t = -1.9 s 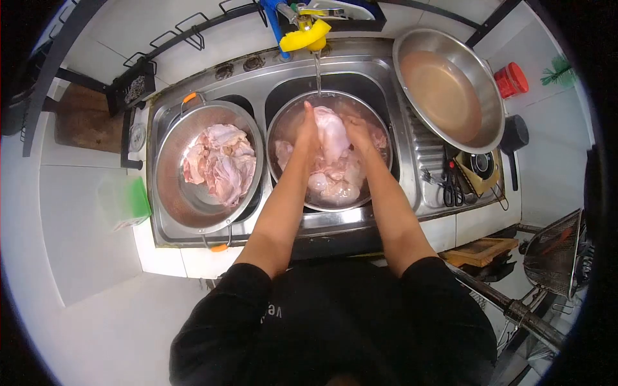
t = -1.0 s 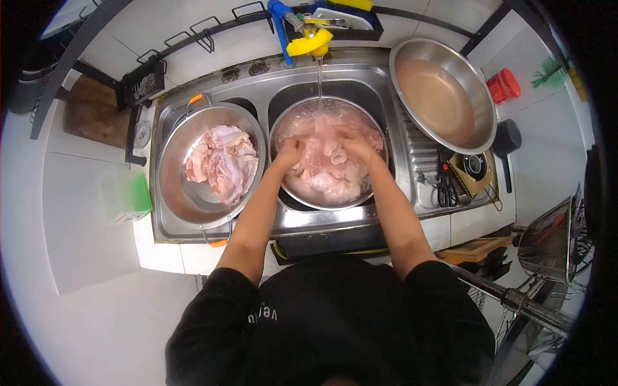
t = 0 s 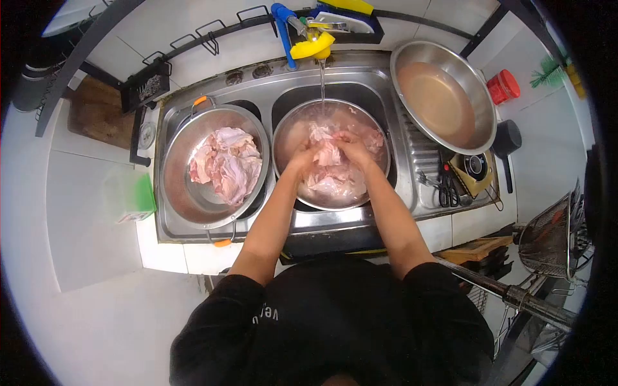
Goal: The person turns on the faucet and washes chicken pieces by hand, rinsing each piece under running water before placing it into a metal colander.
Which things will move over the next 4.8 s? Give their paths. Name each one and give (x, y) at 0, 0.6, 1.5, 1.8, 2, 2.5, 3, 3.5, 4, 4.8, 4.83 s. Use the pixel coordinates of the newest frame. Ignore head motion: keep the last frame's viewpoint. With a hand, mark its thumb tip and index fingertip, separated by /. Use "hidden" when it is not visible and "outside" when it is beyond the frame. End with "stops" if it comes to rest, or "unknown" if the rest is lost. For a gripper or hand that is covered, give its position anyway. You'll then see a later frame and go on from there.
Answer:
raw chicken piece: (326, 150) (325, 136) (324, 109) (325, 108) (323, 112) (325, 132) (324, 136) (328, 131) (314, 138) (324, 104) (324, 104)
left hand: (317, 134)/(318, 134) (323, 124)/(317, 124) (312, 82)/(317, 89) (311, 84)/(314, 91) (308, 92)/(306, 100) (326, 106)/(325, 107) (322, 131)/(301, 117) (311, 134)/(304, 133) (303, 130)/(292, 133) (312, 87)/(325, 96) (309, 86)/(320, 95)
right hand: (328, 142)/(330, 134) (338, 128)/(335, 124) (333, 81)/(329, 85) (342, 90)/(330, 97) (323, 98)/(333, 94) (339, 101)/(337, 108) (342, 125)/(342, 125) (264, 126)/(258, 116) (315, 132)/(318, 127) (329, 79)/(325, 83) (327, 82)/(326, 83)

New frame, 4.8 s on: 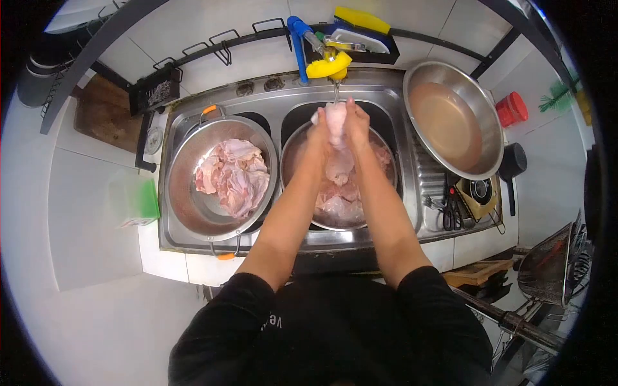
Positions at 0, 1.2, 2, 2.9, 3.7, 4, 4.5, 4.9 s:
left hand: (321, 104)/(331, 113) (323, 102)/(335, 110) (313, 110)/(320, 105) (310, 113)/(320, 104) (332, 111)/(321, 102) (331, 110)/(321, 101) (332, 103)/(327, 98) (348, 103)/(346, 99)
right hand: (340, 101)/(338, 102) (330, 94)/(332, 105) (342, 108)/(338, 105) (351, 101)/(352, 109) (352, 104)/(351, 111) (344, 102)/(346, 109) (337, 103)/(338, 106) (365, 93)/(352, 95)

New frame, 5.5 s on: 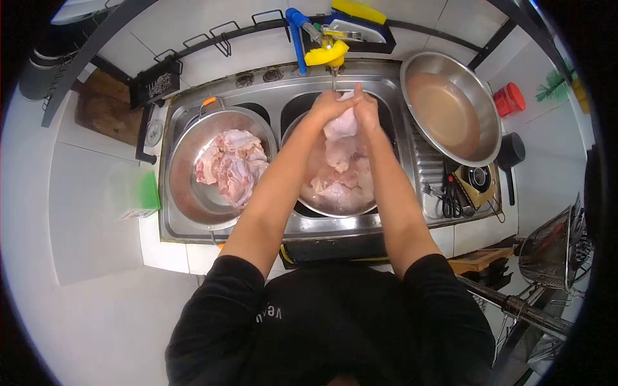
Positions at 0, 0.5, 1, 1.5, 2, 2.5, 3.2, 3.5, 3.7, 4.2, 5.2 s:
raw chicken piece: (342, 118) (339, 105) (227, 146) (207, 160) stops
raw chicken piece: hidden hidden hidden hidden hidden hidden (367, 177) (367, 177) (367, 177) (367, 177) (357, 152)
left hand: (355, 98)/(339, 100) (334, 83)/(327, 85) (211, 131)/(204, 133) (345, 155)/(349, 142) (325, 139)/(321, 147) (321, 149)/(310, 142) (328, 159)/(318, 139) (323, 156)/(317, 138) (325, 136)/(322, 126) (324, 91)/(339, 96) (322, 151)/(317, 131)
right hand: (355, 83)/(350, 90) (347, 115)/(343, 115) (362, 145)/(364, 142) (350, 155)/(358, 145) (343, 156)/(345, 141) (346, 151)/(351, 148) (363, 131)/(358, 120) (355, 145)/(355, 142) (344, 127)/(343, 126) (332, 108)/(328, 102) (353, 140)/(353, 130)

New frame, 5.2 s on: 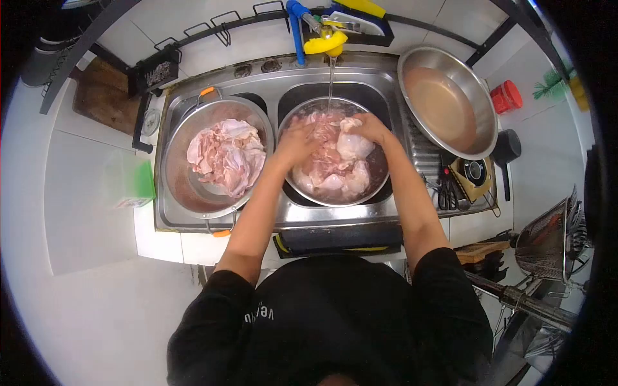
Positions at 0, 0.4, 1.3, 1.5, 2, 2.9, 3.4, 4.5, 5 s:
raw chicken piece: (353, 141) (357, 151) (325, 100) (329, 102) (322, 104) (328, 104) (324, 101) (338, 96) (337, 101)
left hand: (319, 140)/(314, 120) (330, 142)/(330, 127) (311, 81)/(316, 89) (314, 85)/(322, 89) (315, 90)/(318, 86) (314, 85)/(320, 86) (321, 82)/(326, 85) (336, 71)/(327, 78) (342, 75)/(338, 85)
right hand: (349, 130)/(349, 121) (356, 141)/(362, 139) (318, 82)/(320, 81) (329, 75)/(327, 82) (324, 86)/(326, 87) (326, 78)/(331, 82) (323, 80)/(328, 78) (350, 76)/(335, 80) (339, 61)/(339, 63)

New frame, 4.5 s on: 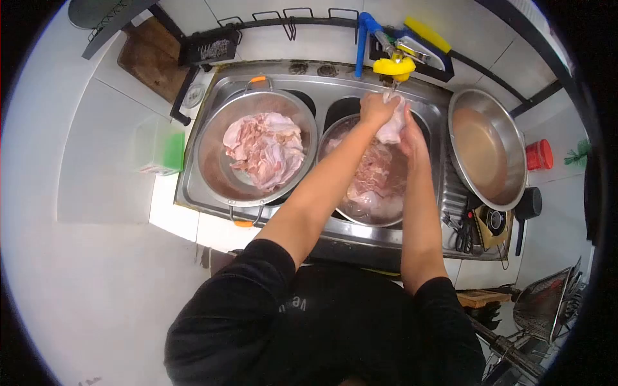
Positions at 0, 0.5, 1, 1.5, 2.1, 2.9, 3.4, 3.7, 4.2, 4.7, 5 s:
raw chicken piece: (391, 120) (387, 123) (377, 128) (310, 147) (234, 173) stops
raw chicken piece: hidden hidden hidden hidden (389, 176) (380, 122) (375, 117) (379, 118) (377, 117) (374, 120) (379, 127)
left hand: (394, 94)/(383, 99) (400, 100)/(392, 108) (384, 98)/(379, 103) (309, 133)/(292, 119) (382, 162)/(377, 152) (380, 101)/(379, 103) (363, 96)/(368, 104) (367, 98)/(373, 104) (368, 93)/(371, 102) (366, 104)/(369, 104) (367, 108)/(379, 110)
right hand: (406, 103)/(390, 102) (400, 86)/(398, 87) (390, 105)/(385, 112) (387, 206)/(390, 194) (403, 162)/(405, 160) (392, 99)/(386, 100) (376, 109)/(379, 108) (397, 96)/(385, 101) (380, 98)/(383, 100) (382, 100)/(381, 102) (388, 100)/(386, 103)

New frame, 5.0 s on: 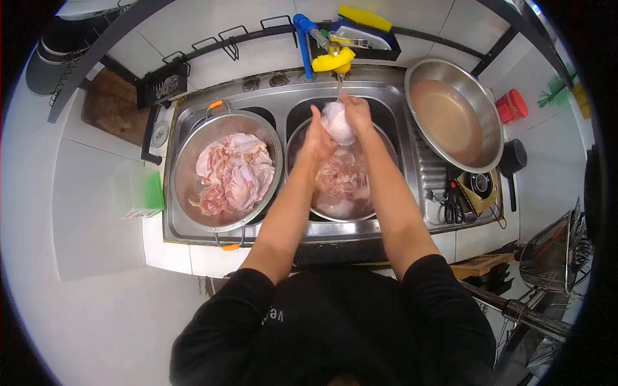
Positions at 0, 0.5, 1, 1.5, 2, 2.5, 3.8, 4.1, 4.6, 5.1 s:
raw chicken piece: (338, 123) (355, 113) (354, 115) (288, 133) (229, 183) stops
raw chicken piece: hidden hidden hidden hidden (354, 137) (337, 144) (335, 148) (335, 158) (336, 161) (339, 170)
left hand: (321, 107)/(334, 106) (353, 83)/(351, 92) (352, 88)/(342, 87) (281, 105)/(267, 109) (302, 118)/(300, 119) (327, 138)/(325, 136) (329, 148)/(320, 142) (321, 151)/(311, 144) (329, 165)/(318, 151) (326, 152)/(330, 147)
right hand: (340, 94)/(340, 98) (363, 91)/(351, 95) (375, 98)/(365, 107) (365, 182)/(367, 173) (353, 124)/(351, 119) (342, 152)/(342, 142) (340, 154)/(345, 145) (342, 148)/(337, 139) (337, 172)/(347, 147) (343, 146)/(344, 138)

